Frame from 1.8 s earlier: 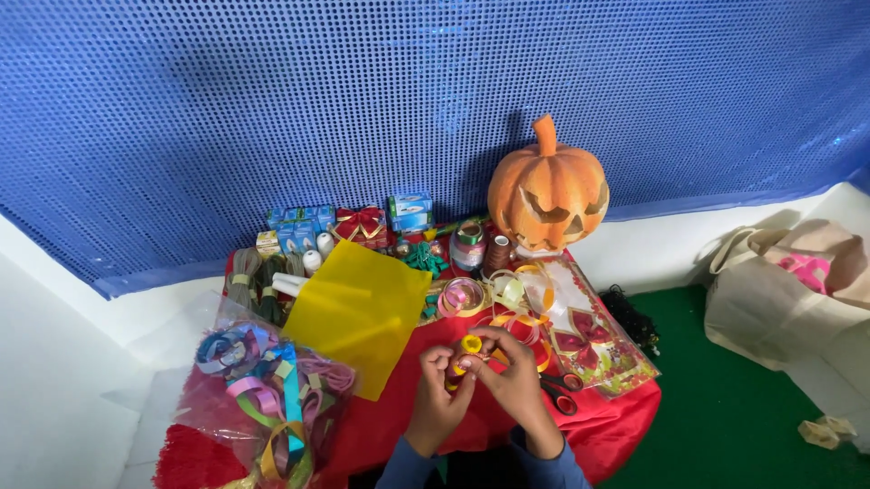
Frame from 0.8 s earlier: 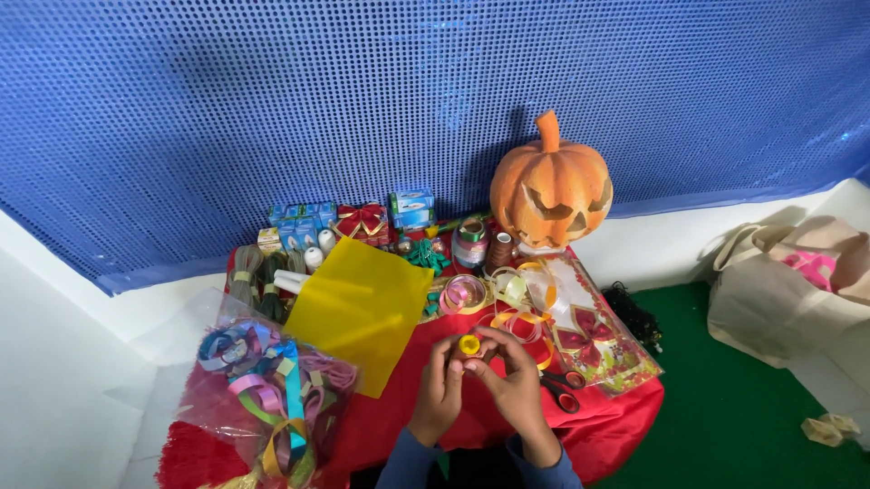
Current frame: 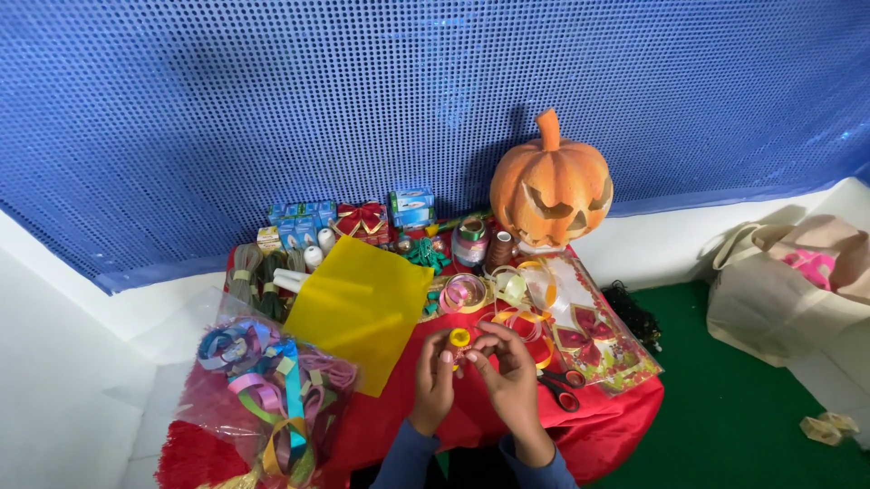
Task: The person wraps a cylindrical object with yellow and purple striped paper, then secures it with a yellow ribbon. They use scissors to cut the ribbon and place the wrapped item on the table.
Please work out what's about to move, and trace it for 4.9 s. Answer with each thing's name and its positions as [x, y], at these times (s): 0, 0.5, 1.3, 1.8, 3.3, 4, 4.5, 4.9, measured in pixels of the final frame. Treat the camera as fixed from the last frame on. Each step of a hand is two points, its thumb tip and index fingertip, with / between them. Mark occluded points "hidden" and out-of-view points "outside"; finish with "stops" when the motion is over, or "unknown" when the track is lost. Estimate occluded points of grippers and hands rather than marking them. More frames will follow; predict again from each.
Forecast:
left hand: [446, 351]/[455, 334] [443, 349]/[452, 331] [444, 349]/[456, 335] [450, 349]/[466, 335] [462, 357]/[463, 364] [455, 353]/[456, 364] [457, 347]/[462, 336] [460, 349]/[464, 332]
right hand: [469, 353]/[479, 325] [468, 352]/[478, 326] [468, 353]/[478, 326] [469, 353]/[473, 319] [465, 356]/[462, 329] [474, 352]/[469, 343] [473, 354]/[470, 345] [474, 359]/[474, 350]

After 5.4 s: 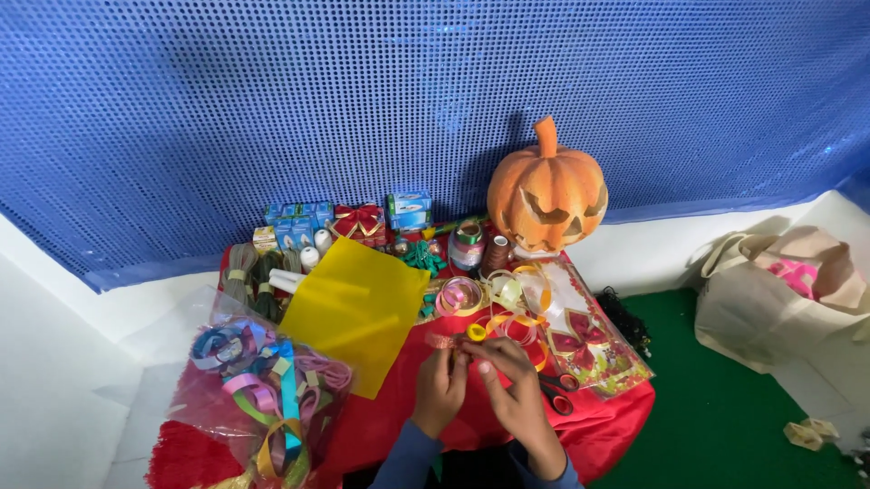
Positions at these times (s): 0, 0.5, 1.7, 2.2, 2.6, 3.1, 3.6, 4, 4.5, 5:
yellow striped tube wrapped with ribbon: [468, 346] [460, 353] [467, 363] [472, 363] [474, 364] [464, 362] [459, 358] [461, 366] [458, 373] [445, 372]
left hand: [461, 356]/[465, 346] [454, 350]/[462, 355] [481, 369]/[462, 360] [473, 363]/[485, 350] [487, 370]/[477, 347] [475, 364]/[457, 352] [472, 364]/[454, 337] [461, 356]/[470, 372] [449, 356]/[472, 379] [431, 352]/[461, 335]
right hand: [480, 363]/[463, 344] [510, 349]/[491, 345] [485, 362]/[486, 338] [487, 362]/[483, 341] [495, 366]/[493, 342] [472, 368]/[486, 366] [508, 349]/[506, 352] [504, 342]/[502, 345] [504, 344]/[503, 345] [502, 349]/[500, 356]

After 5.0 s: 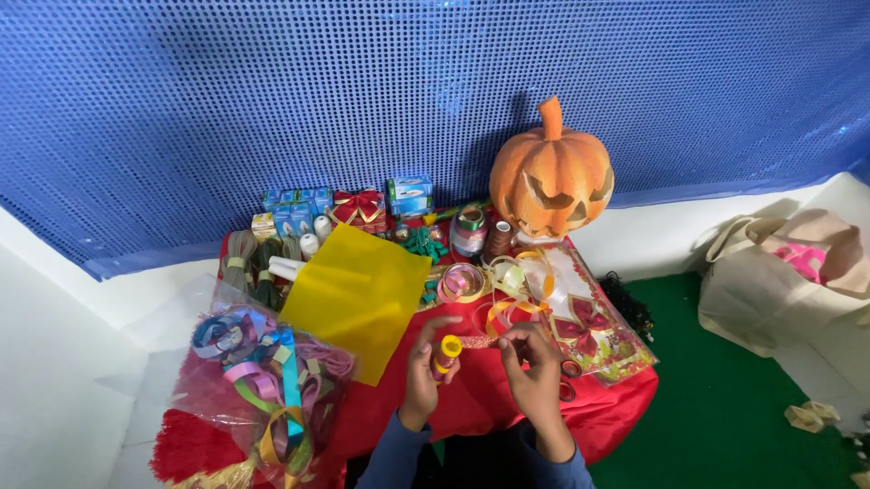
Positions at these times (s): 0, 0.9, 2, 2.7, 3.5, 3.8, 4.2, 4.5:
yellow striped tube wrapped with ribbon: [444, 360] [445, 351] [461, 339] [464, 337] [460, 336] [458, 337] [456, 340] [455, 344]
left hand: [430, 340]/[461, 323] [441, 344]/[454, 314] [468, 348]/[457, 316] [474, 344]/[453, 312] [469, 338]/[456, 315] [462, 336]/[453, 317] [458, 335]/[452, 317] [455, 340]/[440, 313]
right hand: [503, 337]/[501, 344] [467, 383]/[468, 380] [492, 369]/[497, 364] [487, 377]/[496, 377] [487, 375]/[496, 377] [483, 375]/[491, 374] [461, 363]/[470, 351] [449, 361]/[462, 339]

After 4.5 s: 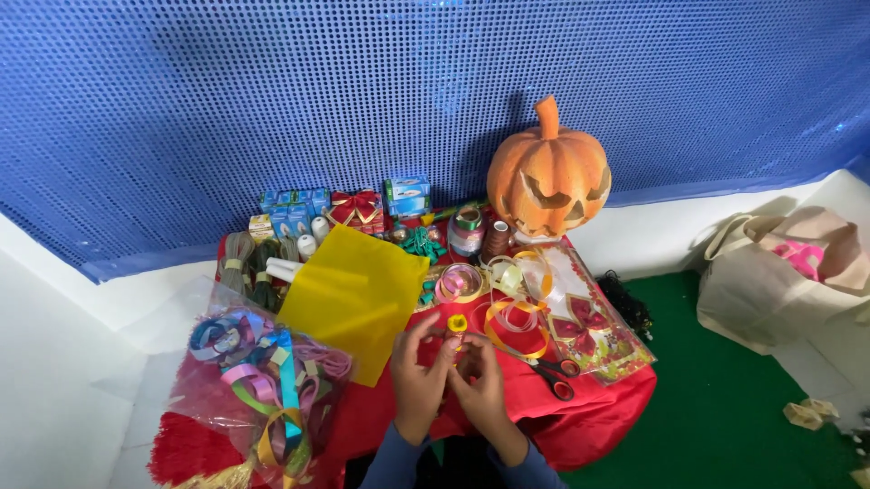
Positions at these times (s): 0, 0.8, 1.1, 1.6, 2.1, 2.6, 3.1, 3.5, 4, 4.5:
yellow striped tube wrapped with ribbon: [453, 345] [451, 347] [448, 348] [447, 354] [445, 364] [445, 366] [446, 371] [463, 363] [473, 358] [469, 348]
left hand: [452, 341]/[437, 314] [450, 338]/[443, 340] [443, 339]/[437, 339] [445, 344]/[440, 345] [446, 344]/[437, 313] [448, 347]/[451, 325] [453, 351]/[455, 331] [472, 360]/[473, 335] [472, 360]/[482, 345] [471, 354]/[476, 349]
right hand: [447, 362]/[460, 339] [444, 362]/[455, 339] [442, 365]/[453, 342] [444, 370]/[454, 345] [445, 372]/[451, 343] [445, 374]/[452, 344] [463, 363]/[464, 340] [478, 365]/[472, 349] [491, 353]/[484, 346] [485, 345]/[487, 345]

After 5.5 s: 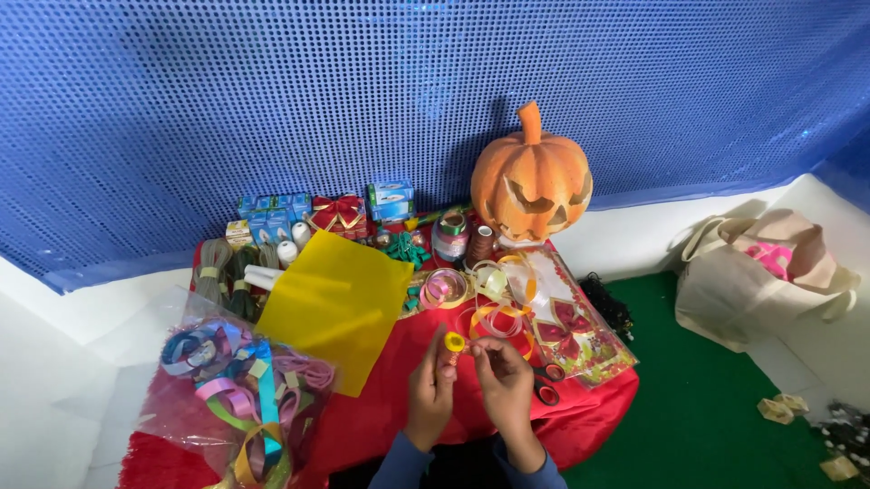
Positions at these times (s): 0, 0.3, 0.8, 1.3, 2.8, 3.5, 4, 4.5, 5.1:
yellow striped tube wrapped with ribbon: [450, 355] [445, 356] [440, 356] [442, 355] [442, 356] [436, 383] [428, 421] [423, 431] [427, 428]
left hand: [448, 363]/[440, 329] [442, 360]/[429, 324] [438, 361]/[436, 338] [442, 360]/[449, 344] [447, 369]/[446, 351] [440, 394]/[445, 377] [433, 408]/[442, 428] [434, 404]/[445, 414] [438, 408]/[449, 413]
right hand: [478, 349]/[472, 345] [472, 353]/[470, 348] [462, 359]/[459, 355] [460, 362]/[459, 356] [449, 357]/[457, 355] [435, 379]/[448, 374] [433, 402]/[445, 399] [432, 399]/[443, 396] [414, 348]/[419, 350]

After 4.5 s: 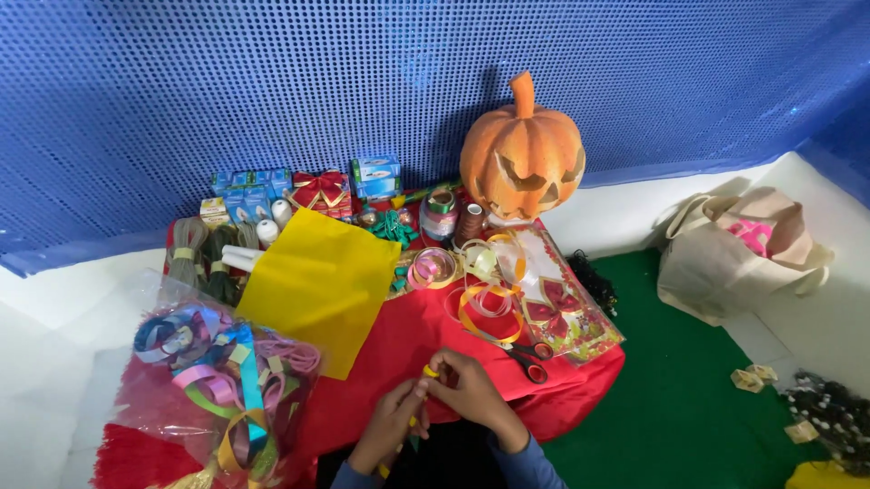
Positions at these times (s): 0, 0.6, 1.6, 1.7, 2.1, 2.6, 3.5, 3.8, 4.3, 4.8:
pink ribbon roll: [432, 266] [432, 266] [432, 266] [427, 266] [432, 264] [508, 235] [507, 273] stops
cream tape roll: [436, 278] [436, 278] [436, 278] [436, 278] [436, 278] [436, 278] [430, 265] [428, 258] [438, 277] [414, 368]
left hand: [424, 384]/[436, 394] [429, 388]/[440, 393] [428, 392]/[441, 398] [427, 393]/[440, 398] [428, 392]/[441, 397] [428, 391]/[441, 400] [430, 396]/[438, 405] [430, 396]/[439, 406] [402, 387]/[422, 388] [427, 416]/[440, 394]
right hand: [422, 380]/[433, 377] [404, 330]/[409, 332] [453, 264]/[447, 264] [436, 258]/[438, 267] [437, 254]/[434, 257] [510, 227]/[512, 228] [417, 276]/[431, 284] [425, 257]/[431, 261] [448, 302]/[444, 302] [432, 399]/[426, 380]

